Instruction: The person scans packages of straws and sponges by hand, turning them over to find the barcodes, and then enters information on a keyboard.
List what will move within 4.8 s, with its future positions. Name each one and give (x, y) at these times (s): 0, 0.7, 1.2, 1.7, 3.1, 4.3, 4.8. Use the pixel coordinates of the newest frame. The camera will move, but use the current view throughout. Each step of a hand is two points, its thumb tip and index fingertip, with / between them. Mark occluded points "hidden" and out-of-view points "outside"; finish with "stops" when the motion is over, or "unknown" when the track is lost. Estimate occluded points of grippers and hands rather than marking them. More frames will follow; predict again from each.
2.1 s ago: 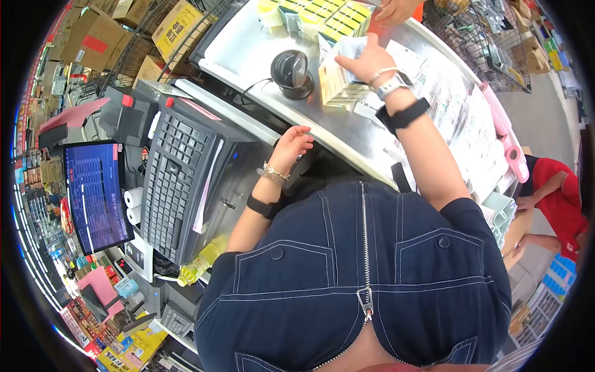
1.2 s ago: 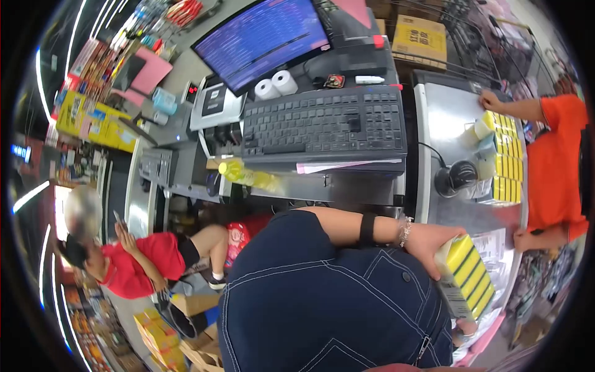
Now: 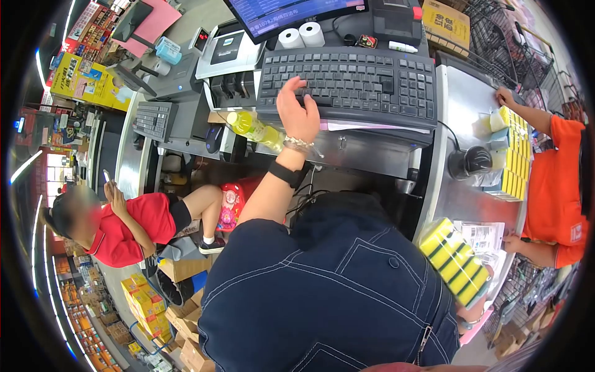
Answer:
yellow sponge pack in plastic wrap: (454, 262) (454, 258) (474, 260) (491, 280) (511, 271) (497, 274) (486, 271)
left hand: (308, 97)/(301, 80) (369, 97)/(360, 65) (442, 257)/(486, 230) (481, 270)/(498, 247) (502, 202)/(509, 179) (497, 196)/(503, 183) (491, 205)/(499, 185)
right hand: (455, 292)/(480, 264) (460, 286)/(484, 256) (481, 294)/(506, 254) (479, 294)/(493, 283) (511, 283)/(514, 279) (429, 87)/(403, 57) (490, 287)/(487, 279)

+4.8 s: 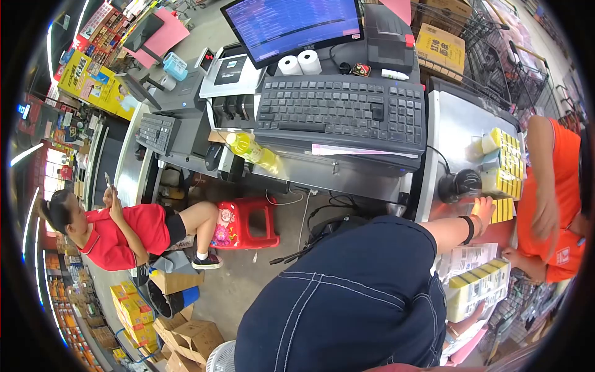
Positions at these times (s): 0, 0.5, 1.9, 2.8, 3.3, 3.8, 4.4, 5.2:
yellow sponge pack in plastic wrap: (477, 289) (471, 297) (470, 317) (468, 309) (467, 309) (489, 250) (498, 231) (496, 240)
yellow sponge pack in plastic wrap: (498, 209) (491, 214) (487, 185) (471, 186) (491, 221) (498, 215) stops
yellow sponge pack in plastic wrap: (506, 187) (506, 187) (506, 187) (506, 187) (506, 187) (506, 187) (506, 187) (511, 198)
left hand: (482, 224)/(490, 204) (485, 226)/(489, 203) (506, 215)/(512, 233) (505, 224)/(509, 247) (487, 235)/(497, 215) (489, 233)/(499, 218) (447, 245)/(454, 242) (406, 220)/(415, 215)
right hand: (482, 304)/(479, 296) (481, 313)/(485, 306) (478, 332)/(479, 324) (475, 325)/(478, 319) (478, 318)/(480, 327) (501, 248)/(504, 267) (494, 229)/(509, 236) (494, 200)/(505, 187)

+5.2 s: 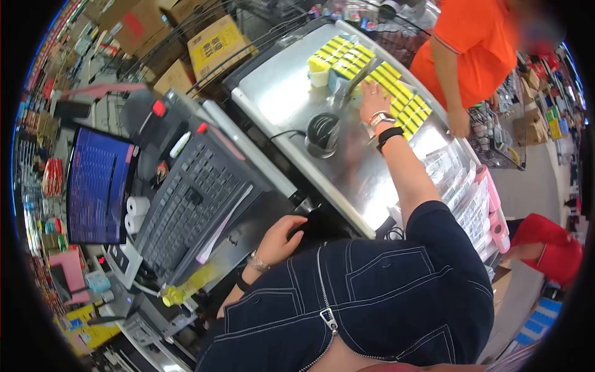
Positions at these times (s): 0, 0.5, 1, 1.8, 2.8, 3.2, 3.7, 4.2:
left hand: (302, 233)/(304, 220) (246, 230)/(244, 234) (202, 247)/(204, 242) (158, 269)/(152, 265) (156, 270)/(145, 269) (155, 270)/(140, 267) (240, 251)/(236, 241) (412, 278)/(427, 271)
right hand: (366, 103)/(365, 82) (240, 184)/(230, 174) (201, 182)/(195, 164) (226, 202)/(203, 189) (232, 173)/(224, 146) (238, 173)/(228, 149) (338, 235)/(336, 219) (437, 316)/(444, 308)

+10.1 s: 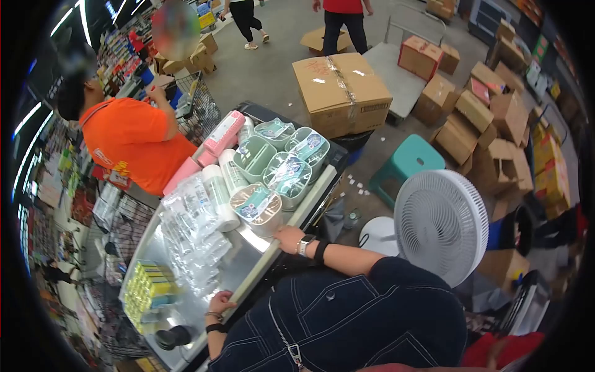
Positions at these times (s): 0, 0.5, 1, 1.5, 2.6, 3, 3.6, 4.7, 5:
left hand: (236, 306)/(230, 295) (238, 307)/(231, 296) (236, 306)/(227, 294) (238, 306)/(226, 292) (233, 312)/(226, 305) (171, 307)/(169, 303) (170, 331)/(168, 328) (161, 332)/(160, 329) (177, 330)/(173, 326)
right hand: (280, 245)/(275, 238) (279, 245)/(275, 238) (280, 247)/(275, 238) (279, 245)/(275, 237) (252, 292)/(247, 282) (201, 346)/(199, 346) (201, 371)/(194, 369) (203, 370)/(192, 364) (204, 369)/(195, 363)

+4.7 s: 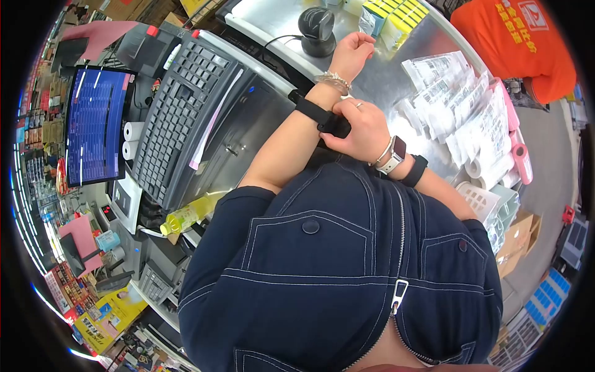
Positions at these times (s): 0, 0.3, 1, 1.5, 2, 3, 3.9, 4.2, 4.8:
left hand: (371, 45)/(374, 43) (376, 75)/(382, 71) (372, 78)/(377, 73) (360, 106)/(365, 99) (371, 98)/(365, 97) (387, 101)/(384, 91) (383, 103)/(383, 98) (381, 102)/(379, 101) (380, 102)/(379, 100)
right hand: (328, 134)/(338, 115) (330, 137)/(340, 119) (357, 144)/(361, 123) (431, 192)/(436, 187) (445, 194)/(443, 197) stops

